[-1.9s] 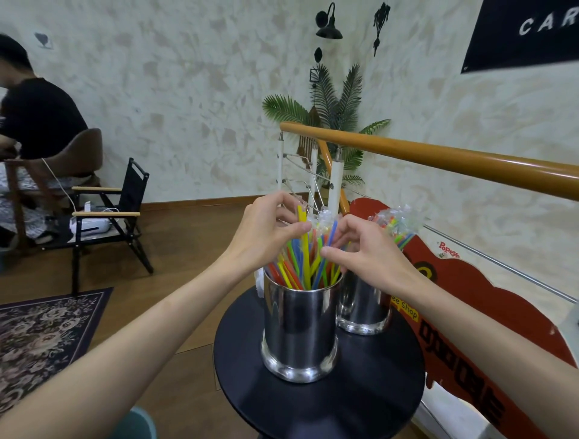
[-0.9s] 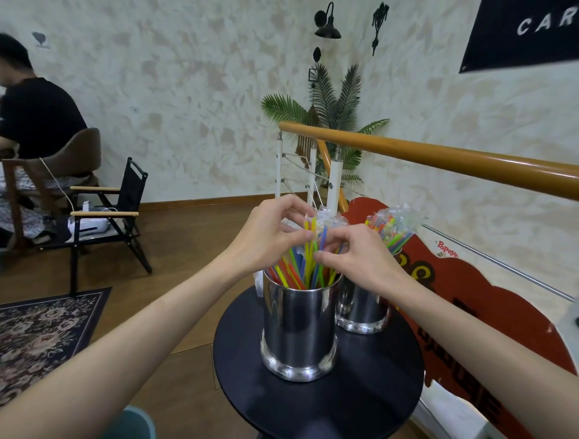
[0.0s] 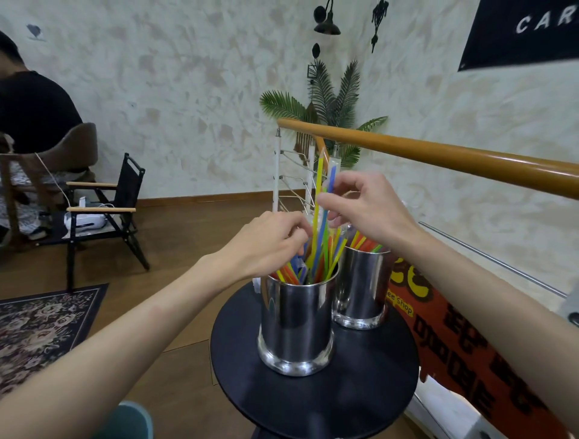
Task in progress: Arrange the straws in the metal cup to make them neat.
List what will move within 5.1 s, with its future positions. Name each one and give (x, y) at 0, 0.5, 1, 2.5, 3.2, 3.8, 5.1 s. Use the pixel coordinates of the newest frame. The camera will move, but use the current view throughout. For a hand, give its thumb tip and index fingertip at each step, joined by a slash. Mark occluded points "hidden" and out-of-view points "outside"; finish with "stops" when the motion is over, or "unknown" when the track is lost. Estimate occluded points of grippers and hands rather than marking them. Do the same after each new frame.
small bunch of yellow, blue and green straws: (322, 213) (312, 192) (309, 190) (333, 156) (311, 207) (301, 250) hidden
left hand: (307, 228)/(311, 236) (318, 231)/(304, 246) (311, 225)/(295, 241) (291, 217)/(300, 234) (290, 212)/(294, 199) (302, 207)/(311, 207) (261, 247)/(276, 234)
right hand: (319, 197)/(325, 203) (307, 181)/(311, 184) (320, 222)/(296, 213) (331, 153)/(324, 145) (294, 232)/(304, 235) (301, 254)/(308, 241) (323, 269)/(335, 267)

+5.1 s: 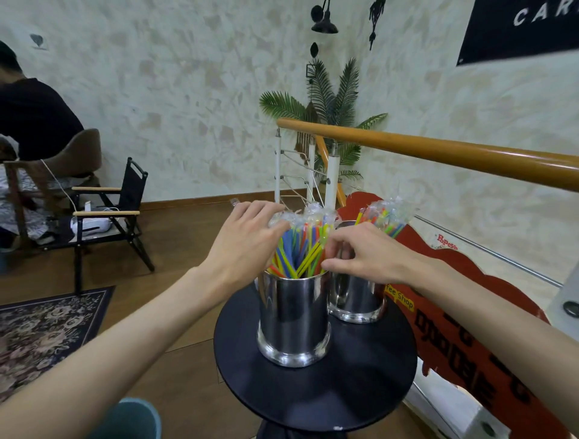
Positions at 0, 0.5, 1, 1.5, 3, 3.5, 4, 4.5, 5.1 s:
bundle of colorful wrapped straws: (298, 247) (304, 247) (313, 246) (305, 248) (298, 251) stops
red wrapped straw: hidden hidden hidden hidden hidden hidden (302, 246) (309, 227) (319, 142)
left hand: (260, 245)/(274, 232) (296, 248)/(291, 242) (329, 249)/(302, 245) (309, 231)/(295, 238) (303, 218)/(299, 221) (301, 229)/(307, 229) (308, 233)/(312, 232) (277, 234)/(278, 223) (282, 230)/(282, 229)
right hand: (319, 264)/(331, 262) (326, 257)/(337, 255) (333, 249)/(341, 249) (318, 238)/(329, 244) (302, 239)/(317, 241) (302, 250)/(307, 245) (297, 252)/(307, 246) (311, 221)/(301, 218) (300, 178)/(303, 185)

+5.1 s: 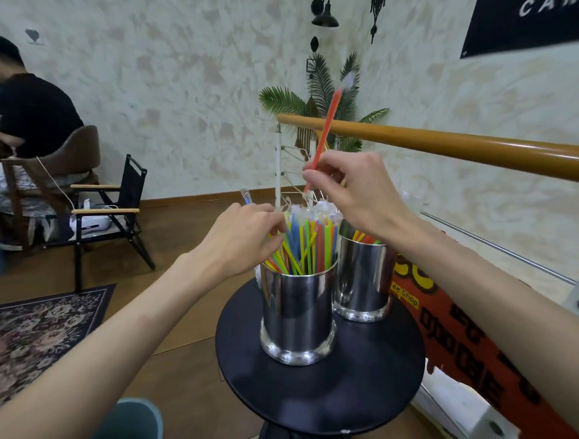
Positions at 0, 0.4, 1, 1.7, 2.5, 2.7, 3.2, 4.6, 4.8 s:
bundle of colorful wrapped straws: (302, 243) (287, 246) (306, 245) (316, 244) (312, 248) (313, 247) (314, 245) (308, 242) (309, 242)
red wrapped straw: (325, 134) (291, 217) hidden hidden hidden hidden hidden hidden hidden
left hand: (285, 227)/(285, 226) (296, 190)/(292, 185) (298, 233)/(288, 229) (318, 234)/(301, 217) (300, 233)/(295, 232) (309, 233)/(289, 228) (294, 247)/(296, 234) (316, 239)/(303, 241) (315, 240)/(301, 241)
right hand: (305, 172)/(307, 180) (285, 245)/(301, 264) (323, 240)/(339, 208) (316, 254)/(335, 248) (319, 254)/(347, 269) (324, 253)/(354, 269) (318, 256)/(353, 267) (308, 259)/(322, 257) (313, 254)/(326, 244)

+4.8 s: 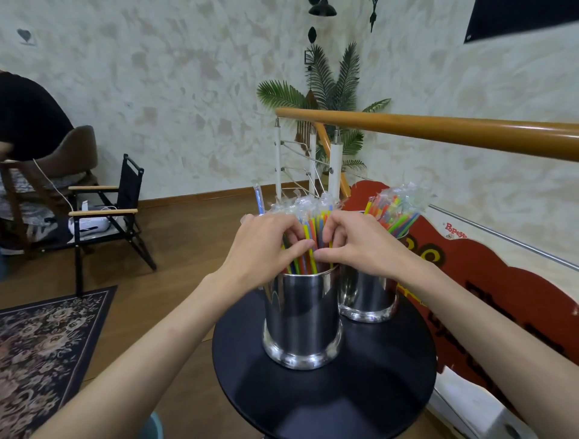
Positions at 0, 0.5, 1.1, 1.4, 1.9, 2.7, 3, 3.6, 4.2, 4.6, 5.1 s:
left hand: (314, 238)/(299, 239) (309, 235)/(303, 232) (314, 238)/(305, 236) (321, 239)/(304, 235) (316, 213)/(315, 212) (314, 234)/(302, 234) (309, 235)/(301, 216) (306, 237)/(301, 205) (282, 235)/(285, 223) (316, 235)/(294, 231) (294, 231)/(294, 226)
right hand: (312, 253)/(327, 242) (317, 247)/(343, 235) (313, 250)/(325, 245) (311, 248)/(321, 254) (315, 226)/(315, 236) (313, 244)/(326, 243) (309, 250)/(313, 249) (309, 246)/(324, 254) (312, 255)/(324, 249) (317, 251)/(341, 229) (316, 243)/(336, 226)

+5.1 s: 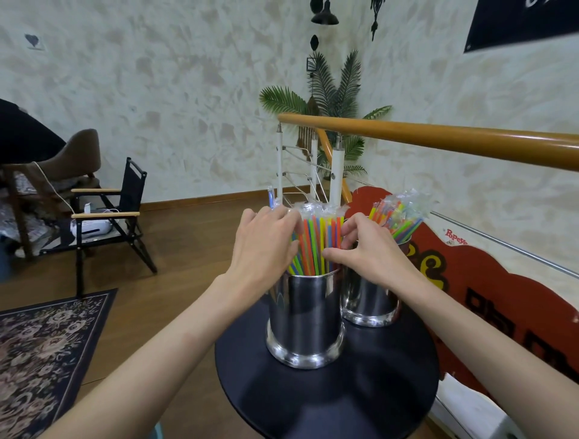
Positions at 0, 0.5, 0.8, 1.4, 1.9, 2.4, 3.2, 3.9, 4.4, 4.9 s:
left hand: (298, 236)/(297, 232) (314, 236)/(290, 237) (300, 239)/(289, 232) (302, 236)/(291, 225) (311, 241)/(301, 224) (322, 247)/(300, 239) (313, 251)/(299, 248) (299, 239)/(295, 195) (317, 260)/(311, 216) (330, 245)/(308, 218)
right hand: (319, 248)/(339, 232) (324, 241)/(336, 233) (326, 242)/(336, 236) (329, 240)/(336, 242) (324, 243)/(330, 242) (317, 250)/(324, 252) (327, 247)/(332, 256) (311, 256)/(321, 255) (315, 258)/(323, 251) (322, 259)/(329, 260)

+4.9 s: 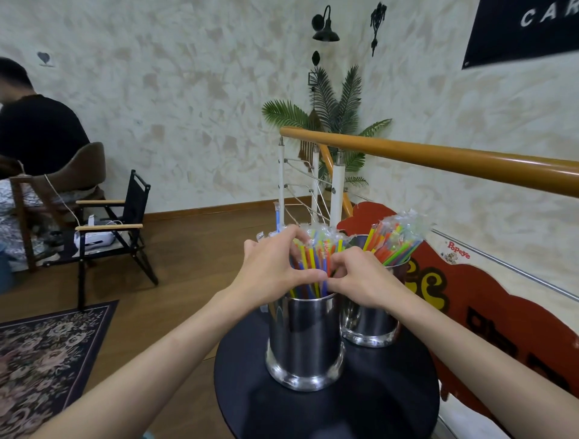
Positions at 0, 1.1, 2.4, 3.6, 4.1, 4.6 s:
left hand: (329, 268)/(308, 240) (332, 258)/(310, 239) (313, 255)/(279, 257) (298, 232)/(301, 222) (314, 248)/(303, 252) (299, 256)/(301, 251)
right hand: (321, 281)/(328, 282) (312, 271)/(335, 284) (315, 268)/(323, 272) (311, 246)/(319, 260) (305, 281)/(312, 285) (333, 270)/(359, 263)

